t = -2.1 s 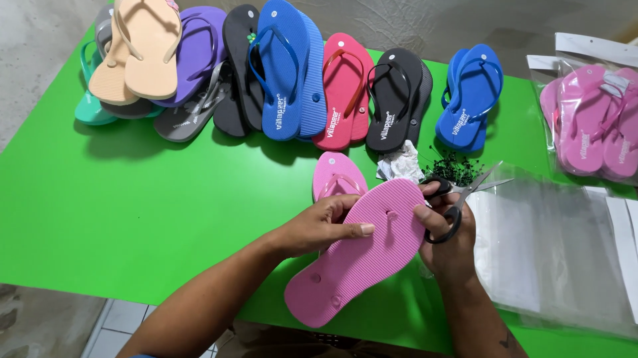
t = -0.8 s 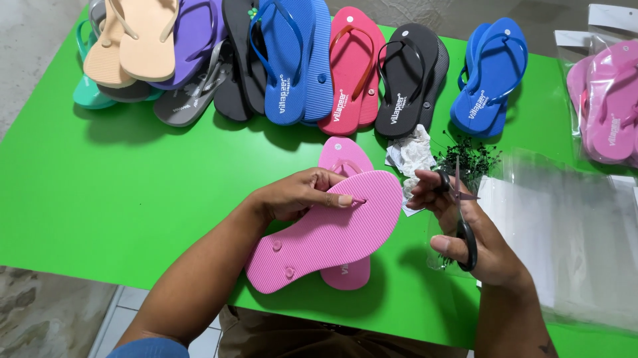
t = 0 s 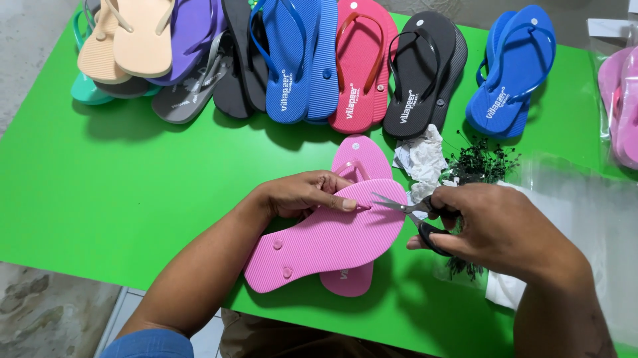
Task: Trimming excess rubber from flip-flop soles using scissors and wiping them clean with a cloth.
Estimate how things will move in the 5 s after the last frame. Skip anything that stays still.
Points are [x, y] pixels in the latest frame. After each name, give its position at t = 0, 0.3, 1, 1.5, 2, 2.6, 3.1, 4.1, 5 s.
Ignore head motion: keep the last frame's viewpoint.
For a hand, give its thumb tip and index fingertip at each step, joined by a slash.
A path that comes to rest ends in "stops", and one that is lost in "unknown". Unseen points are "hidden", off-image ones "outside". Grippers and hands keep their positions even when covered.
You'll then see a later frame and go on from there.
pink flip-flop: [327, 235] [324, 238] [325, 241] [327, 236] [323, 222] [332, 239] [386, 263] [338, 227] [341, 231]
black-handled scissors: [416, 212] [413, 220] [415, 231] [433, 205] [448, 177] [454, 163] [432, 164] [436, 173] [404, 217]
left hand: [353, 208]/[362, 215] [354, 215]/[363, 221] [355, 218]/[363, 224] [351, 205]/[365, 212] [345, 167]/[359, 177] [355, 183]/[370, 183] [358, 211]/[377, 208] [348, 193]/[364, 154] [355, 199]/[344, 134]
right hand: [418, 247]/[433, 218] [421, 246]/[426, 224] [419, 255]/[448, 247] [423, 228]/[473, 234] [438, 200]/[474, 213] [424, 181]/[442, 176] [398, 185]/[415, 172] [404, 190]/[417, 177] [391, 241]/[416, 251]

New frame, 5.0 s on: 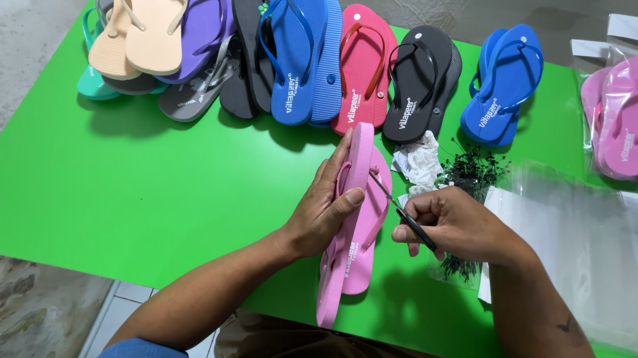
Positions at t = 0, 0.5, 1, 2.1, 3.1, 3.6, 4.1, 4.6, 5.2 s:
pink flip-flop: [345, 224] [345, 223] [351, 222] [374, 252] [355, 217] [334, 152] [333, 139] [354, 110] [448, 124]
black-handled scissors: [404, 213] [410, 212] [410, 208] [458, 164] [444, 169] [430, 170] [430, 170] [422, 181] [488, 167]
left hand: [360, 191]/[349, 133] [358, 189]/[348, 131] [370, 200]/[347, 130] [365, 196]/[388, 191] [346, 157]/[338, 156] [287, 116]/[282, 127] [318, 137]/[293, 112] [369, 192]/[331, 125] [375, 196]/[371, 179]
right hand: [391, 236]/[415, 245] [396, 237]/[433, 244] [401, 232]/[420, 243] [405, 188]/[425, 165] [403, 181]/[412, 171] [388, 193]/[401, 169] [388, 190]/[405, 166] [378, 196]/[398, 180] [445, 157]/[463, 148]

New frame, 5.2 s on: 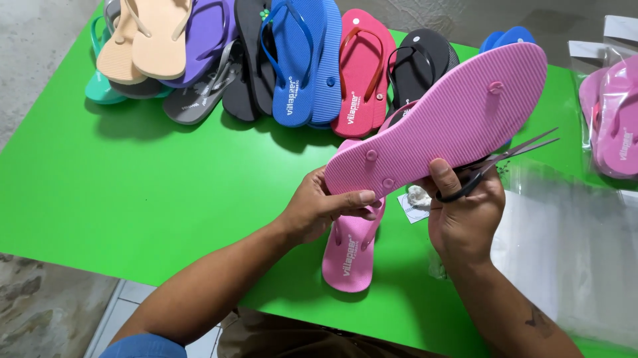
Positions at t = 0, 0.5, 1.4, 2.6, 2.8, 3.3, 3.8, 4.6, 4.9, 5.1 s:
pink flip-flop: [444, 124] [391, 125] [385, 161] [403, 130] [403, 131] [399, 141] [405, 153] [428, 165] [397, 132] [390, 128]
black-handled scissors: [483, 166] [455, 178] [400, 200] [382, 210] [384, 207] [389, 210] [402, 201] [486, 193] [477, 181] [477, 175]
left hand: [372, 195]/[369, 179] [335, 159]/[336, 162] [344, 171]/[338, 170] [337, 159]/[334, 154] [336, 160]/[332, 154] [341, 169]/[337, 161] [346, 173]/[344, 171] [390, 219]/[388, 188] [373, 179]/[375, 165] [372, 172]/[373, 161]
right hand: [441, 156]/[458, 148] [442, 190]/[475, 196] [407, 215]/[438, 214] [385, 210]/[383, 253] [390, 209]/[387, 250] [389, 217]/[399, 252] [393, 217]/[402, 235] [433, 191]/[448, 181] [448, 181]/[456, 183] [448, 178]/[465, 187]

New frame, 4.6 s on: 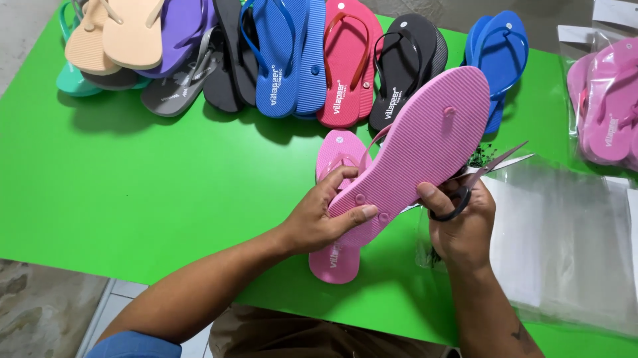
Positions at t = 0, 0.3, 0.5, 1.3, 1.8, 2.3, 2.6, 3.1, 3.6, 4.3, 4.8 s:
pink flip-flop: [414, 154] [383, 120] [376, 115] [386, 119] [405, 120] [411, 117] [405, 123] [390, 149] [384, 211] [368, 220] [341, 195]
black-handled scissors: [471, 181] [467, 170] [470, 162] [447, 165] [458, 157] stops
left hand: [374, 209]/[373, 178] [358, 169]/[360, 155] [356, 162]/[358, 151] [360, 173]/[361, 159] [367, 185]/[355, 148] [370, 183]/[364, 156] [371, 186]/[364, 162] [351, 189]/[372, 177] [343, 164]/[363, 179] [374, 184]/[368, 180] [343, 144]/[340, 151]
right hand: [419, 181]/[434, 170] [434, 170]/[442, 171] [435, 166]/[451, 175] [439, 189]/[466, 187] [398, 196]/[405, 183] [398, 191]/[408, 176] [390, 193]/[403, 178] [466, 174]/[442, 150] [422, 187]/[409, 187] [405, 187]/[392, 202] [409, 187]/[385, 194]

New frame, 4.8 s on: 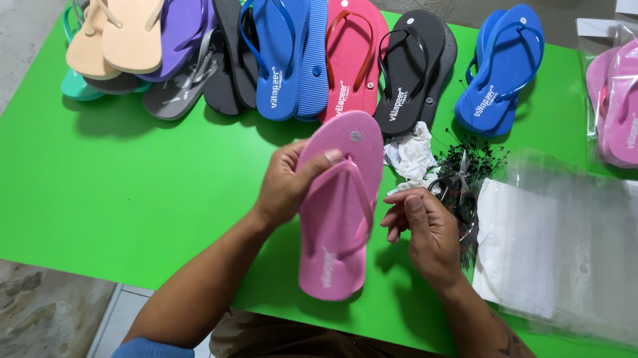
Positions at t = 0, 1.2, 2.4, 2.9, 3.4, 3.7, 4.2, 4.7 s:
pink flip-flop: [339, 206] [278, 215] [270, 204] stops
pink flip-flop: [340, 220] [340, 220] [340, 220] [340, 198] [355, 212] [361, 241] [358, 239] [345, 240]
crumpled white cloth: [412, 159] [411, 152] [372, 194] [389, 203] [407, 200] [414, 196] [402, 195] [392, 205]
left hand: [342, 152]/[339, 159] [327, 159]/[333, 155] [369, 192]/[378, 188] [334, 153]/[312, 111] [362, 180]/[363, 170] [375, 207]/[382, 191] [369, 205]/[373, 188] [369, 202]/[369, 187]
right hand: [411, 195]/[387, 202] [418, 191]/[410, 152] [398, 183]/[400, 179] [375, 189]/[378, 200] [438, 178]/[406, 191] [444, 174]/[425, 171] [391, 183]/[389, 206] [386, 184]/[384, 208]

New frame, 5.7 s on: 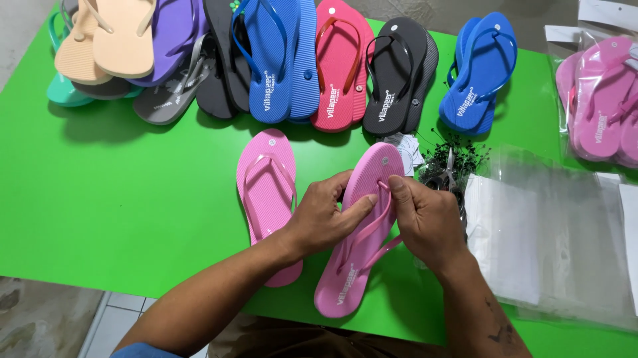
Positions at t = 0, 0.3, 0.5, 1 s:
pink flip-flop: [361, 230] [378, 181] [378, 159] [360, 131]
left hand: [373, 197]/[372, 194] [396, 148]/[391, 135] [410, 127]/[415, 107] [370, 70]/[370, 104]
right hand: [393, 178]/[402, 217] [411, 118]/[411, 159] [422, 100]/[416, 149] [404, 114]/[398, 152]

